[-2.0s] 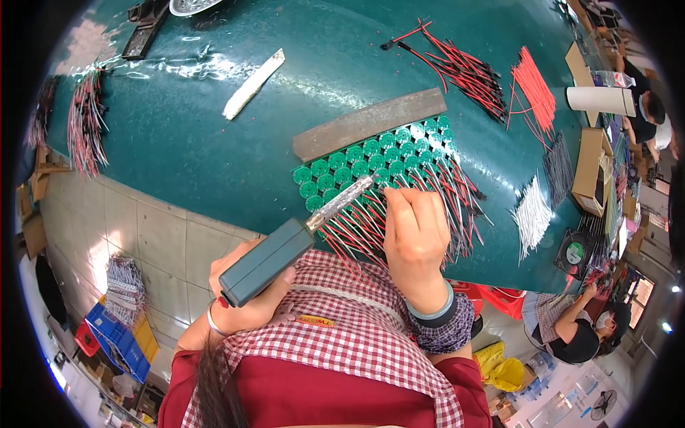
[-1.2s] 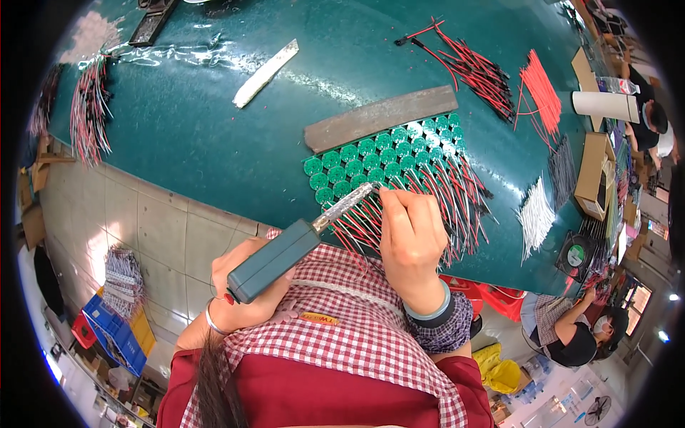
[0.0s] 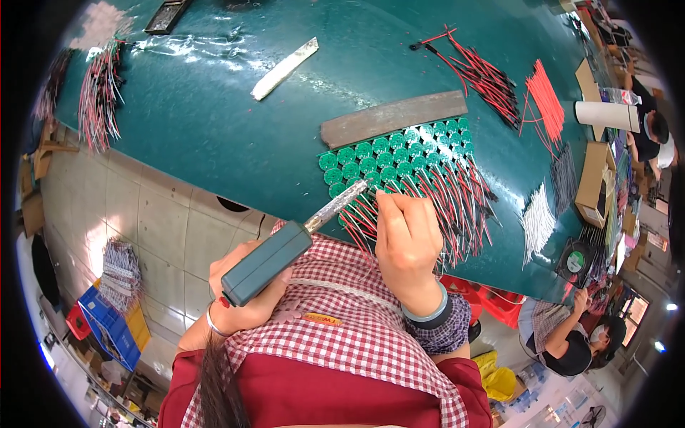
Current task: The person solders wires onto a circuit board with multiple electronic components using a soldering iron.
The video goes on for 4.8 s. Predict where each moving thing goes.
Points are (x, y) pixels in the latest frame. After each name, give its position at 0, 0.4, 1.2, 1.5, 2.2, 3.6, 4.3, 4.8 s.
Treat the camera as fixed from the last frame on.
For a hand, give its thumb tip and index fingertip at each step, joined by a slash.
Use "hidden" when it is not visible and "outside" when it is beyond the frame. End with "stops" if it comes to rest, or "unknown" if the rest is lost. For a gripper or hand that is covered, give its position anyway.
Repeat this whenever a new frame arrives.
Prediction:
soldering iron with dark green handle: (286, 247) (291, 248) (278, 249) (275, 251) (283, 255) (271, 258) (260, 257) (226, 238)
left hand: (285, 272)/(280, 250) (288, 273)/(282, 256) (281, 272)/(275, 253) (278, 276)/(272, 256) (282, 277)/(276, 262) (275, 280)/(267, 264) (269, 282)/(261, 264) (236, 265)/(222, 241)
right hand: (384, 209)/(385, 191) (385, 210)/(384, 190) (386, 209)/(386, 191) (374, 213)/(373, 196) (375, 214)/(374, 195) (363, 215)/(362, 197) (359, 213)/(357, 194) (489, 200)/(492, 192)

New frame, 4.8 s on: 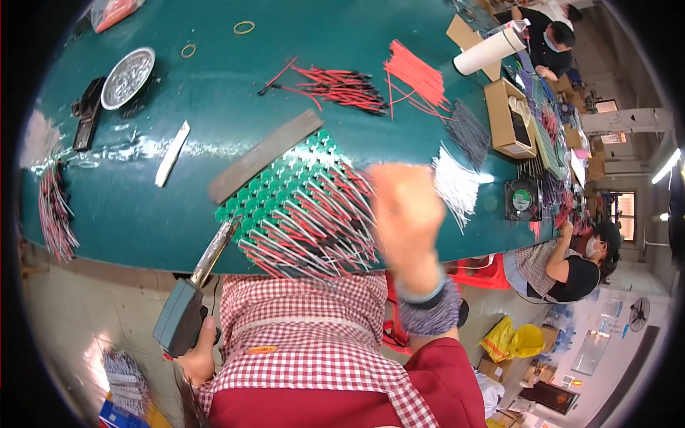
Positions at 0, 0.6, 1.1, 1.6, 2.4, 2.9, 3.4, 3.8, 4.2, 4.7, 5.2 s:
soldering iron with dark green handle: (188, 299) (203, 267) (206, 255) (206, 254) (207, 254) (206, 256) (205, 261) (211, 256) (238, 230) (266, 223) (276, 221)
small bunch of red wires: hidden hidden hidden hidden hidden (461, 93) (449, 109) (457, 121) (388, 157) (378, 190) (378, 191)
left hand: (204, 319)/(186, 302) (219, 290)/(203, 271) (226, 277)/(210, 265) (226, 279)/(208, 263) (227, 281)/(209, 262) (226, 284)/(210, 264) (221, 287)/(205, 265) (227, 284)/(209, 257) (249, 261)/(240, 236) (268, 248)/(259, 225) (272, 247)/(266, 226)
right hand: (380, 184)/(376, 176) (422, 115)/(424, 106) (406, 101)/(416, 102) (423, 105)/(427, 100) (413, 85)/(415, 86) (431, 74)/(429, 70) (426, 108)/(427, 110) (422, 129)/(419, 131) (373, 160)/(365, 149) (351, 183)/(349, 168) (352, 191)/(348, 170)

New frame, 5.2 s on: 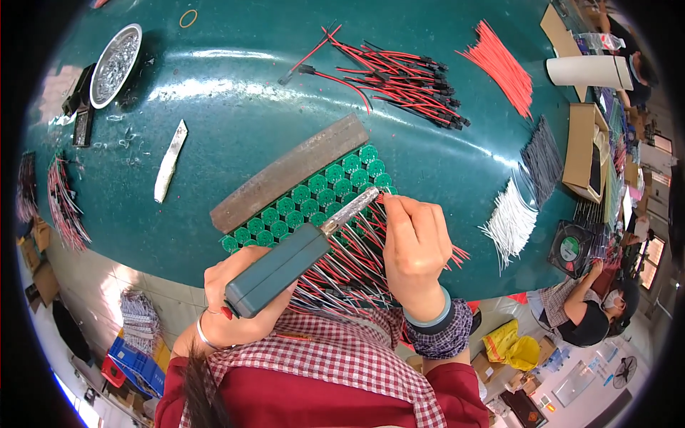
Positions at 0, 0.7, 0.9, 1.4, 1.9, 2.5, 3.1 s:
soldering iron with dark green handle: (295, 253) (276, 253) (275, 255) (280, 262) (286, 265) (274, 268) (273, 274)
small bunch of red wires: (424, 228) (423, 227) (423, 226) (412, 235) (412, 237) (412, 234) (398, 243)
left hand: (288, 281)/(282, 260) (280, 287)/(275, 260) (279, 289)/(274, 262) (278, 288)/(268, 269) (280, 293)/(272, 273) (273, 293)/(265, 277) (267, 298)/(260, 282)
right hand: (394, 217)/(393, 194) (391, 216)/(393, 194) (391, 213)/(393, 195) (378, 224)/(378, 204) (378, 227)/(378, 203) (378, 222)/(379, 201) (367, 230)/(364, 210)

